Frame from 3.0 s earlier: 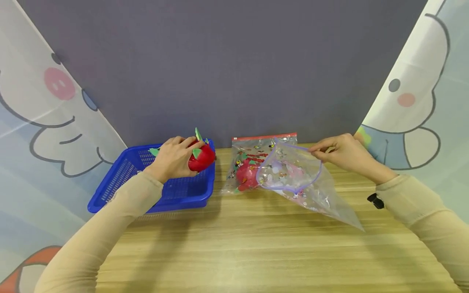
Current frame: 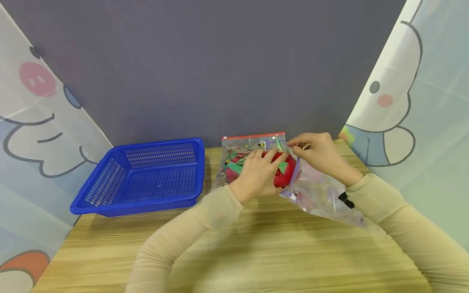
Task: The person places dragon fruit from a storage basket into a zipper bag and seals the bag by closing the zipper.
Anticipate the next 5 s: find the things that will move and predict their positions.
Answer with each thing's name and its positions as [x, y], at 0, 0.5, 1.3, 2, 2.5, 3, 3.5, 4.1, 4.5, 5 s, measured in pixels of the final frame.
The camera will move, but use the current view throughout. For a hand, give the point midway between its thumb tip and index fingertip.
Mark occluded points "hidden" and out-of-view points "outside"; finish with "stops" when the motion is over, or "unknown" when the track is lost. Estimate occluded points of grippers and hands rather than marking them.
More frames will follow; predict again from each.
red dragon fruit with green leaves: [278, 169] [286, 171] [290, 174] [286, 179] [279, 182] [278, 182] [280, 180] [295, 181] [298, 181] [300, 180]
left hand: [288, 172] [287, 175] [294, 177] [293, 178] [277, 183] [266, 186] [269, 170] [286, 169] [292, 174] [294, 171]
right hand: [293, 147] [288, 154] [294, 146] [296, 146] [295, 148] [293, 144] [298, 143] [293, 150] [294, 146] [299, 138]

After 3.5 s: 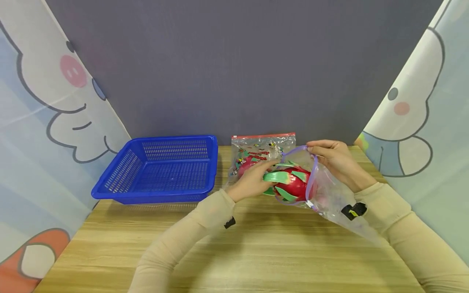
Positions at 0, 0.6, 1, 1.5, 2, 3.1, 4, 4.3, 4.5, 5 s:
red dragon fruit with green leaves: [290, 182] [306, 185] [309, 185] [311, 184] [310, 184] [309, 191] [307, 199] [308, 199] [307, 199] [314, 200]
clear cartoon bag with purple zipper: [326, 190] [331, 195] [331, 195] [322, 189] [321, 184] [316, 184] [311, 188] [312, 187] stops
left hand: [279, 172] [297, 172] [303, 178] [305, 175] [310, 185] [311, 178] [291, 155] [297, 161] [298, 162] [298, 150]
right hand: [311, 146] [306, 153] [307, 149] [312, 141] [322, 138] [318, 134] [320, 137] [325, 135] [326, 135] [338, 141]

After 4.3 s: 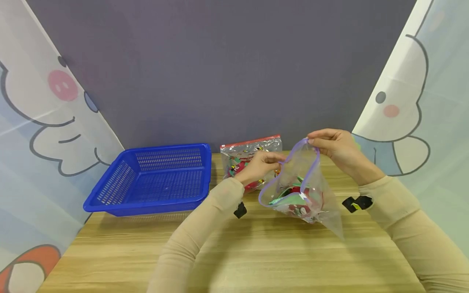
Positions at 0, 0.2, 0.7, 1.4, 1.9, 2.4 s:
left hand: [287, 165] [289, 165] [288, 154] [285, 148] [284, 149] unknown
right hand: [312, 139] [313, 138] [324, 143] [312, 201] [312, 196] unknown

